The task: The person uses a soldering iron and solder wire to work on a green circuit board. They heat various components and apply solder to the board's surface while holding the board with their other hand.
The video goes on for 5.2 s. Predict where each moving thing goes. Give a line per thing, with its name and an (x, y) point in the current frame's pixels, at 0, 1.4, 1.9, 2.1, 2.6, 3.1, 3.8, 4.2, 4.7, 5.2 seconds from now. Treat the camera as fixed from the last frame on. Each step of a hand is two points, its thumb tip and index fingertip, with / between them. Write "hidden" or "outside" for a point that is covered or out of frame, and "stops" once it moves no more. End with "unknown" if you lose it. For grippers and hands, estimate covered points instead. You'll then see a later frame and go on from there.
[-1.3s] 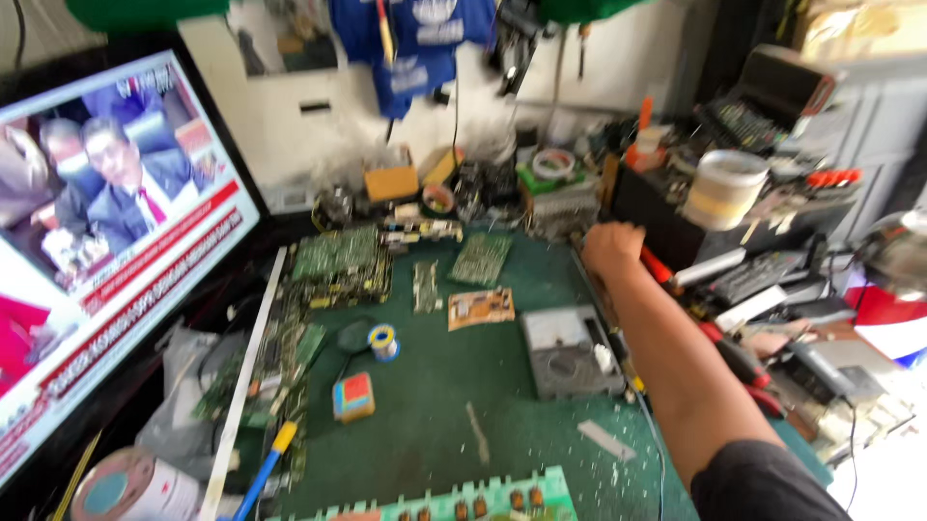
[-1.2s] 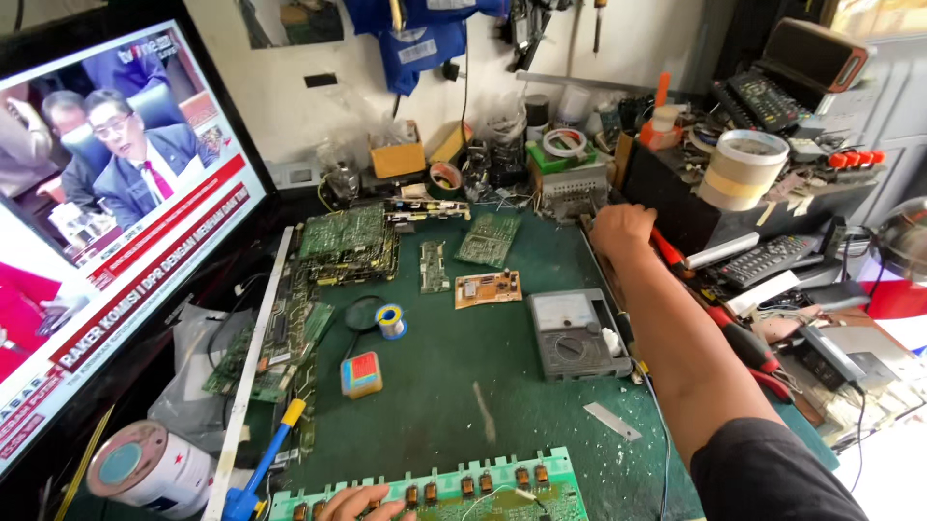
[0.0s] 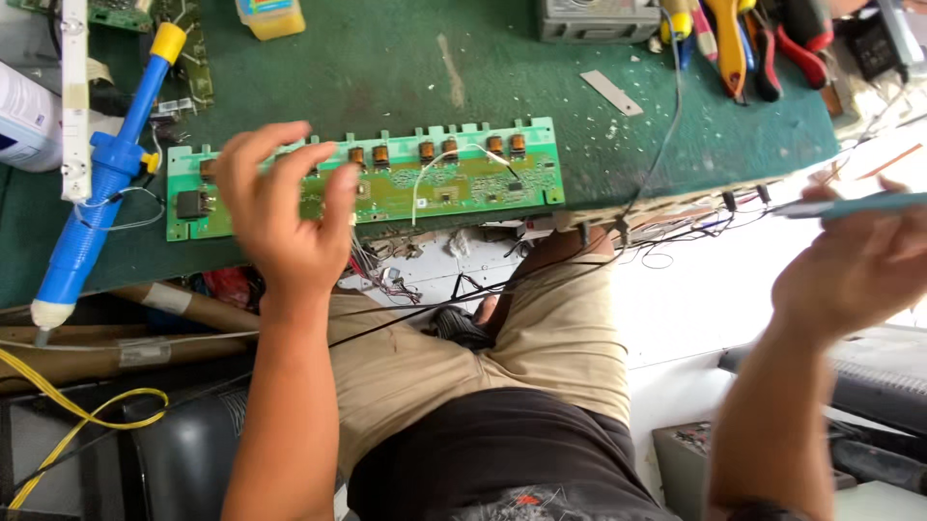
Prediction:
light blue soldering iron: (840, 208) hidden hidden (819, 352) (711, 250) (630, 242) (594, 211) (730, 194) (682, 180) (674, 198)
blue and yellow solder spool: hidden hidden hidden outside (470, 106) (523, 273) (474, 174) (476, 182) (479, 192) (487, 195)
left hand: (348, 174)/(333, 167) (601, 367)/(607, 368) outside outside (469, 70)/(470, 47) (533, 291)/(515, 230) (512, 187)/(507, 145) (508, 186)/(501, 146) (513, 191)/(499, 153) (513, 192)/(506, 158)
right hand: (893, 211)/(897, 196) (838, 444)/(885, 426) (789, 299)/(788, 308) (840, 339)/(812, 345) (655, 302)/(696, 287) (585, 288)/(619, 282) (579, 252)/(582, 234) (749, 215)/(757, 202) (715, 186)/(709, 165) (705, 202)/(697, 187)

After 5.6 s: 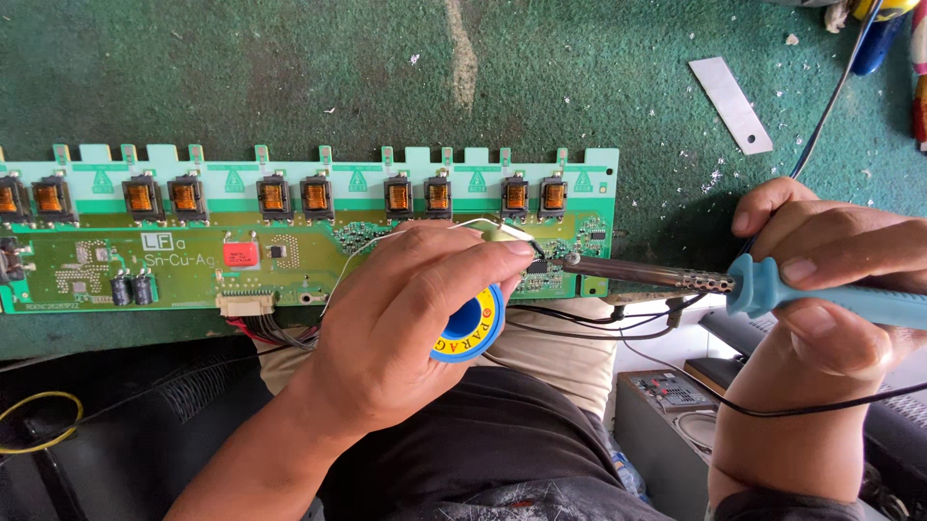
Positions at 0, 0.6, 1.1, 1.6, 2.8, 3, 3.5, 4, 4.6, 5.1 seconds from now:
light blue soldering iron: (752, 285) (751, 282) (748, 279) (748, 276) (918, 254) (853, 211) (860, 193) (863, 185) (872, 176) (862, 193)
blue and yellow solder spool: (466, 321) (467, 324) (469, 321) (446, 311) (284, 261) (374, 14) outside stops
short white jumper wire: (468, 223) (468, 223) (468, 223) (468, 223) (468, 223) (468, 223) (491, 193) (475, 165) outside outside
left hand: (511, 280)/(509, 252) (515, 282)/(512, 253) (508, 281)/(515, 253) (502, 266)/(479, 246) (397, 280)/(307, 140) (442, 68)/outside (454, 156)/(465, 160) (437, 123)/(404, 154) unknown
right hand: (796, 309)/(799, 277) (798, 303)/(801, 271) (794, 299)/(804, 267) (790, 297)/(805, 264) outside (923, 249)/(899, 212) outside/(913, 204) (926, 230)/(910, 196) outside/(917, 182) outside/(908, 205)

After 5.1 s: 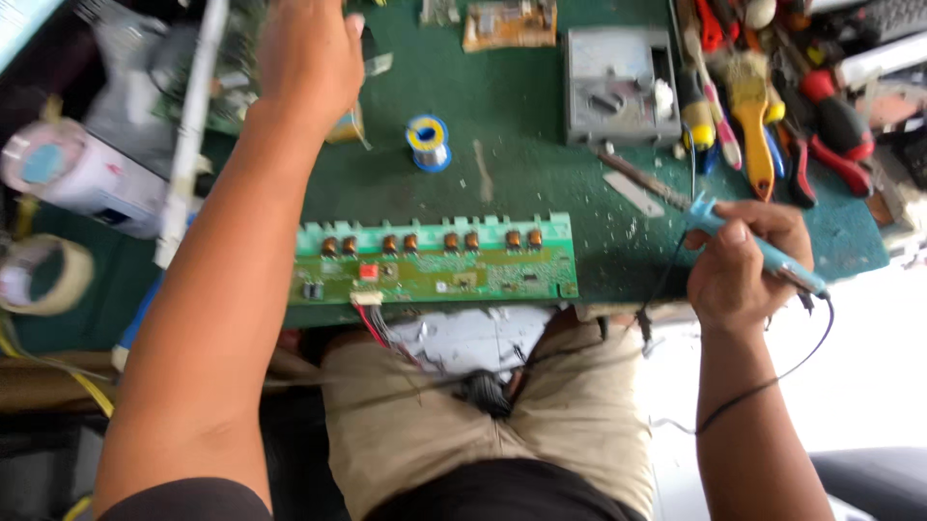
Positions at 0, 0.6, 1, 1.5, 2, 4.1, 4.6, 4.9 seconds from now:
light blue soldering iron: (701, 214) (706, 204) (705, 203) (596, 361) (650, 353) hidden hidden (815, 312)
blue and yellow solder spool: (429, 143) (419, 131) (357, 256) (413, 418) (414, 396) hidden (347, 154) (347, 154)
long green circuit board: (406, 262) (406, 262) (406, 262) (406, 262) (406, 262) (434, 233) (451, 244) (464, 262)
left hand: (355, 17)/(338, 7) (432, 144)/(414, 109) (399, 262)/(374, 231) (471, 419)/(451, 401) (447, 395)/(434, 347) (416, 305)/(373, 257) (424, 324)/(370, 245) (411, 338)/(341, 259)
right hand: (736, 225)/(734, 220) (744, 217)/(739, 207) (742, 220)/(741, 208) (605, 414)/(597, 366) (615, 369)/(660, 395) unknown

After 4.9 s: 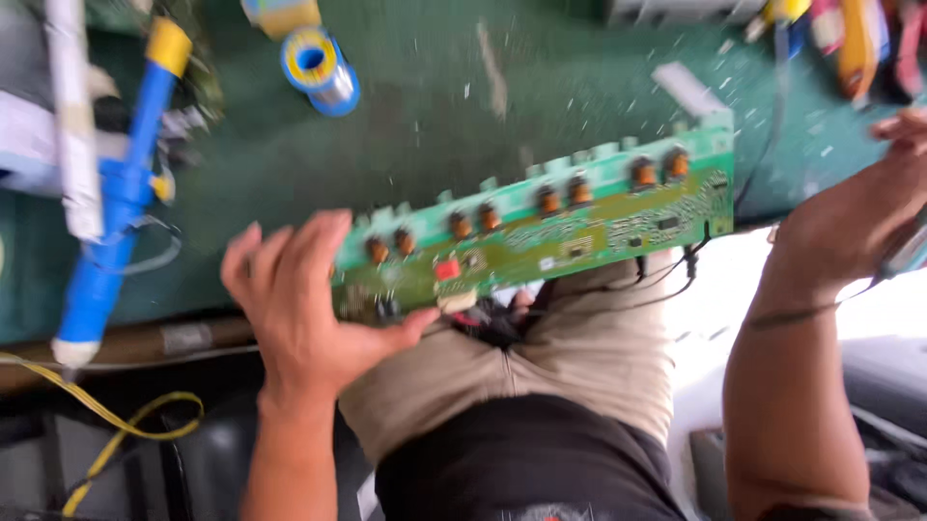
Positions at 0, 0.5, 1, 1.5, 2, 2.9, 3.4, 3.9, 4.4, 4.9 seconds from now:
light blue soldering iron: (905, 249) outside (926, 118) (780, 249) (742, 216) (764, 229) (762, 218) (767, 224) (786, 239) (783, 240)
long green circuit board: (514, 232) (573, 177) (397, 198) (460, 206) (453, 200) (471, 212) (492, 210) (505, 216) (510, 229) (530, 236)
left hand: (440, 317)/(341, 228) (504, 403)/(395, 343) (442, 480)/(441, 415) (486, 491)/(469, 414) (475, 484)/(463, 410) (473, 469)/(464, 403) (488, 479)/(474, 402) (489, 471)/(476, 402) (481, 463)/(468, 397) (487, 465)/(478, 401)
right hand: outside/(893, 152) outside unknown

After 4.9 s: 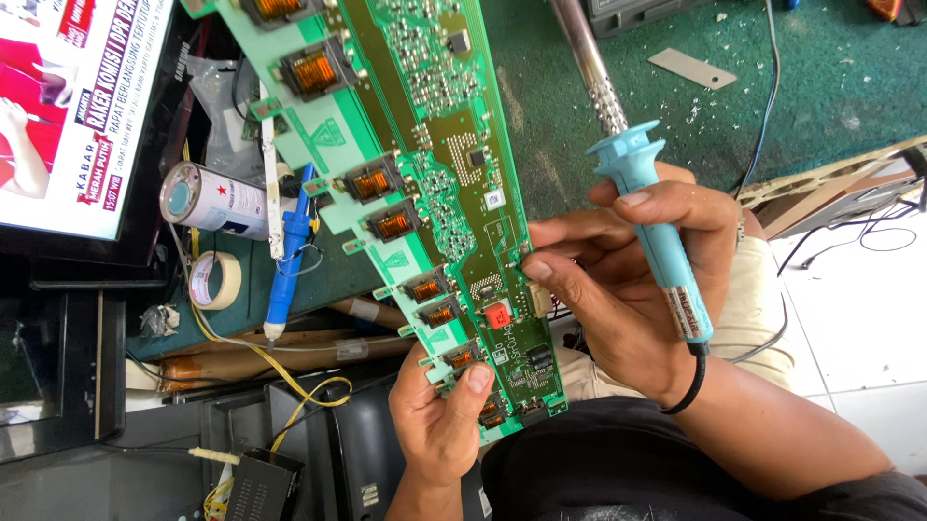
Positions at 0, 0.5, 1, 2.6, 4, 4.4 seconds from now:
light blue soldering iron: (627, 155) (631, 167) (659, 258) (550, 91) (579, 84) (584, 98)
blue and yellow solder spool: hidden hidden (404, 169) (332, 105) (366, 152) (360, 146)
long green circuit board: (432, 181) (428, 183) (297, 238) (433, 181) (454, 186) (455, 189)
left hand: (481, 369)/(480, 328) (482, 372)/(480, 328) (402, 406)/(385, 361) (412, 89)/(441, 67) (424, 175)/(437, 141) (422, 169)/(429, 131)
right hand: (539, 268)/(639, 218) (540, 281)/(639, 231) (578, 352)/(652, 321) (534, 167)/(565, 114) (548, 179)/(566, 122) (548, 181)/(570, 139)

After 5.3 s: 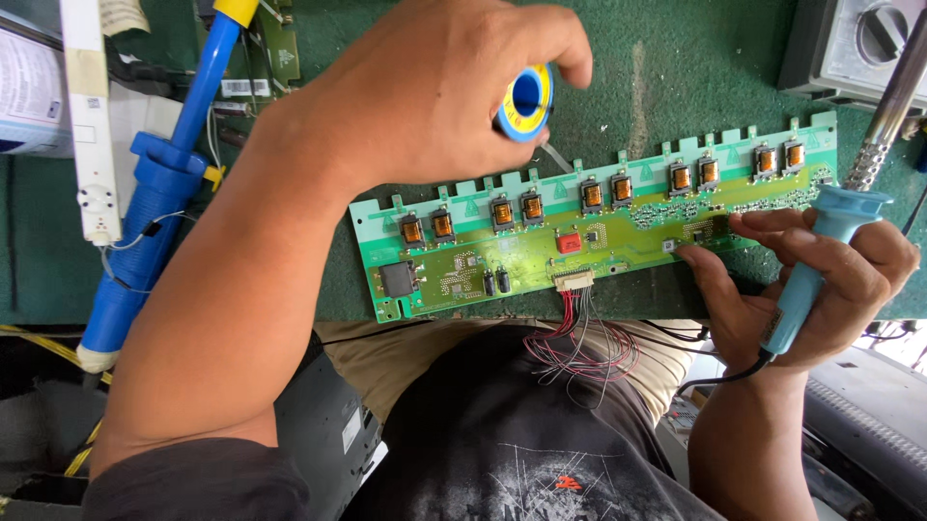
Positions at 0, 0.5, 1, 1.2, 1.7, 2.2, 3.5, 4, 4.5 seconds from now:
light blue soldering iron: (846, 208) (824, 225) (839, 211) (837, 212) (844, 216) (842, 217) (827, 218) (831, 215) (838, 178)
blue and yellow solder spool: (524, 101) (530, 84) (536, 109) (538, 107) (528, 76) (527, 91) (533, 118) (523, 82) (389, 135)
left hand: (514, 129)/(566, 81) (515, 113)/(544, 73) (524, 139)/(550, 100) (523, 131)/(549, 97) (531, 106)/(537, 63) (505, 112)/(536, 76) (517, 144)/(536, 112) (502, 105)/(525, 75) (396, 191)/(405, 145)
right hand: (686, 250)/(798, 245) (692, 244)/(796, 235) (690, 243)/(802, 241) (691, 241)/(801, 242) (690, 250)/(802, 248) (694, 247)/(802, 249) (700, 241)/(794, 243) (718, 242)/(798, 246) (689, 223)/(789, 202)

